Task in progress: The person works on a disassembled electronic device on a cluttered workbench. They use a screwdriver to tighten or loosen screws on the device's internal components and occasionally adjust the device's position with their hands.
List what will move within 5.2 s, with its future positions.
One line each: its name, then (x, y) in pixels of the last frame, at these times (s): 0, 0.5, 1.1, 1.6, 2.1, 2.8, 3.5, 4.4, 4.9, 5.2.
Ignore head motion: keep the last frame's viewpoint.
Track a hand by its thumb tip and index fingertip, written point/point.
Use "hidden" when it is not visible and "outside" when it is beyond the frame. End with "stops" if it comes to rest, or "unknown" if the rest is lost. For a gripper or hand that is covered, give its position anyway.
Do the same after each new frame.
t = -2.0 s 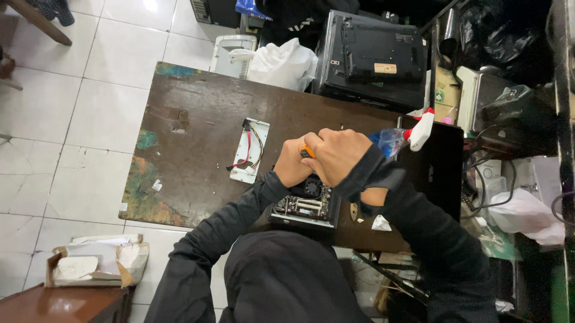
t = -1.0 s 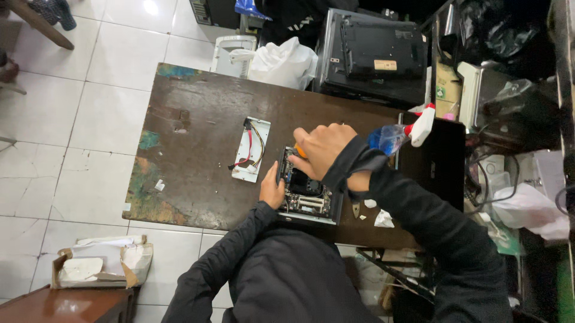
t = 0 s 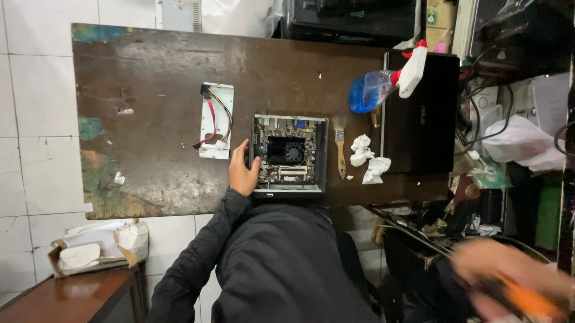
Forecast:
long screwdriver with orange and black handle: (503, 289) (333, 172) (330, 163) (335, 136) (309, 105) (327, 135) (330, 153) (331, 148) (331, 154) (335, 162)
open mini PC case with motherboard: (288, 156) (288, 155) (291, 143) (284, 143) (282, 140) (283, 128) (284, 133) (283, 131) (290, 130) (290, 132)
left hand: (257, 159)/(248, 141) (258, 175)/(246, 156) (255, 165)/(249, 141) (252, 169)/(229, 139) (278, 187)/(271, 180) (257, 157)/(238, 131) (245, 155)/(239, 136) (253, 156)/(239, 138) (248, 143)/(243, 129) (246, 118)/(241, 107)
right hand: (471, 284)/(479, 272) (319, 176)/(326, 158) (321, 166)/(329, 151) (320, 139)/(328, 127) (304, 114)/(305, 99) (323, 144)/(328, 128) (319, 155)/(324, 140) (318, 152)/(326, 135) (318, 158)/(325, 146) (320, 163)/(328, 155)

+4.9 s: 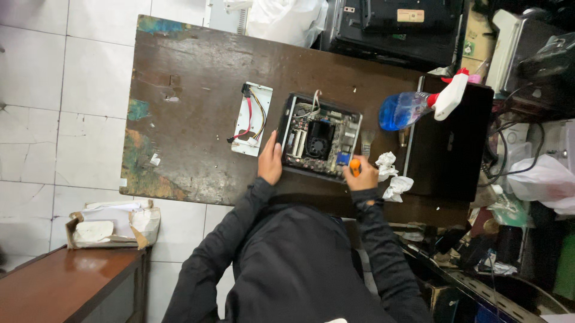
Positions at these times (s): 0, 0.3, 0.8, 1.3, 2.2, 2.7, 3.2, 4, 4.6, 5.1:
long screwdriver with orange and black handle: (355, 167) (360, 175) (370, 153) (360, 186) (350, 186) (361, 188) (359, 187) (418, 245) (417, 230) (493, 276)
open mini PC case with motherboard: (320, 138) (321, 139) (316, 142) (318, 152) stops
tiny metal screw: hidden hidden hidden hidden hidden hidden hidden (321, 150) (323, 157) (312, 167)
left hand: (278, 145)/(275, 131) (280, 120)/(277, 110) (291, 156)/(267, 128) (287, 149)/(280, 118) (283, 155)/(279, 125) (211, 156)/(204, 143) (220, 170)/(213, 161) (318, 156)/(315, 146) (323, 164)/(317, 152) (310, 169)/(311, 165)
right hand: (342, 169)/(351, 158) (345, 174)/(353, 167) (356, 156)/(370, 151) (346, 189)/(357, 182) (339, 188)/(349, 176) (346, 187)/(354, 176) (345, 185)/(352, 174) (395, 223)/(405, 212) (403, 214)/(414, 201) (528, 279)/(521, 279)

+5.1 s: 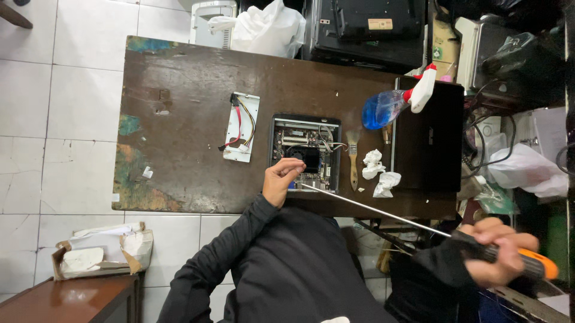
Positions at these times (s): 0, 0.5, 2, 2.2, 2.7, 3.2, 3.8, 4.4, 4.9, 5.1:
long screwdriver with orange and black handle: (481, 248) (473, 240) (461, 233) (460, 232) (458, 234) (458, 233) (457, 224) (398, 161) (382, 141) (380, 138)
tiny metal screw: (304, 166) (302, 166) (296, 170) (295, 169) (290, 171) (291, 170) (299, 157) (282, 132) hidden hidden
left hand: (302, 169)/(303, 164) (302, 169)/(300, 163) (293, 172)/(288, 151) (293, 172)/(289, 153) (288, 172)/(287, 156) (290, 172)/(290, 157) (277, 159)/(275, 142) (282, 161)/(266, 133) stops
right hand: (512, 245)/(506, 247) (498, 236)/(493, 238) (463, 233)/(468, 224) (466, 229)/(469, 225) (461, 233)/(465, 226) (464, 233)/(466, 227) (461, 217)/(466, 218) (389, 148)/(400, 149) (367, 129)/(377, 131) (365, 127)/(375, 129)

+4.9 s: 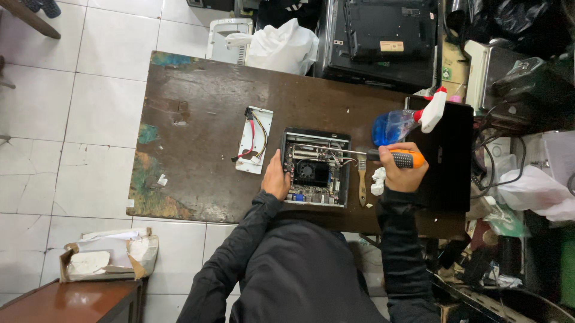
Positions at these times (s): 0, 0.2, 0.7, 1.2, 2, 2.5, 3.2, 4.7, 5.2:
long screwdriver with orange and black handle: (392, 158) (390, 156) (386, 155) (381, 152) (365, 140) (331, 120) (316, 113) (321, 104) (313, 111)
left hand: (288, 176)/(279, 150) (288, 175)/(279, 150) (289, 175)/(278, 149) (289, 175)/(278, 150) (289, 175)/(278, 149) (296, 170)/(282, 142) (308, 123)/(310, 119) (302, 125)/(311, 108) (307, 128)/(303, 125)
right hand: (377, 146)/(387, 148) (375, 144)/(385, 146) (371, 143)/(379, 145) (366, 142)/(376, 143) (346, 131)/(356, 133) (308, 117)/(324, 119) (323, 115)/(316, 92) (302, 129)/(300, 131) (300, 129)/(299, 131)

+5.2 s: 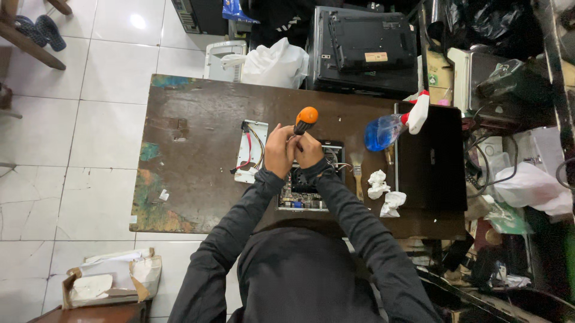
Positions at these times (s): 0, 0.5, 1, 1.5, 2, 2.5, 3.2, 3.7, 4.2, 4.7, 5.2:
long screwdriver with orange and black handle: (305, 120) (313, 118) (300, 115) (304, 117) (322, 116) (306, 113) (306, 110) (313, 113) (304, 112) (301, 108) (308, 109)
left hand: (300, 136)/(296, 133) (299, 137)/(298, 131) (292, 135)/(294, 131) (300, 136)/(294, 132) (307, 137)/(305, 126) (299, 135)/(299, 128) stops

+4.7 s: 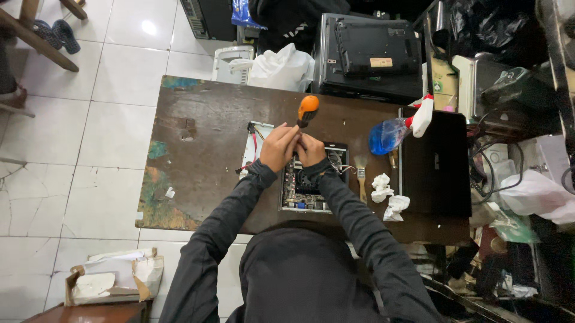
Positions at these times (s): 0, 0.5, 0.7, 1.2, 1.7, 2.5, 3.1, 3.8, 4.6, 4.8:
long screwdriver with orange and black handle: (306, 110) (313, 112) (309, 111) (317, 115) (312, 118) (325, 117) (324, 120) (323, 117) (318, 116) (314, 115)
right hand: (295, 141)/(295, 140) (295, 142)/(300, 141) (294, 145)/(295, 143) (299, 145)/(297, 145) (299, 144)/(301, 148) (304, 142)/(306, 150) (301, 143)/(305, 148) (300, 142)/(302, 146) (303, 148)/(305, 132) (298, 134)/(300, 130)

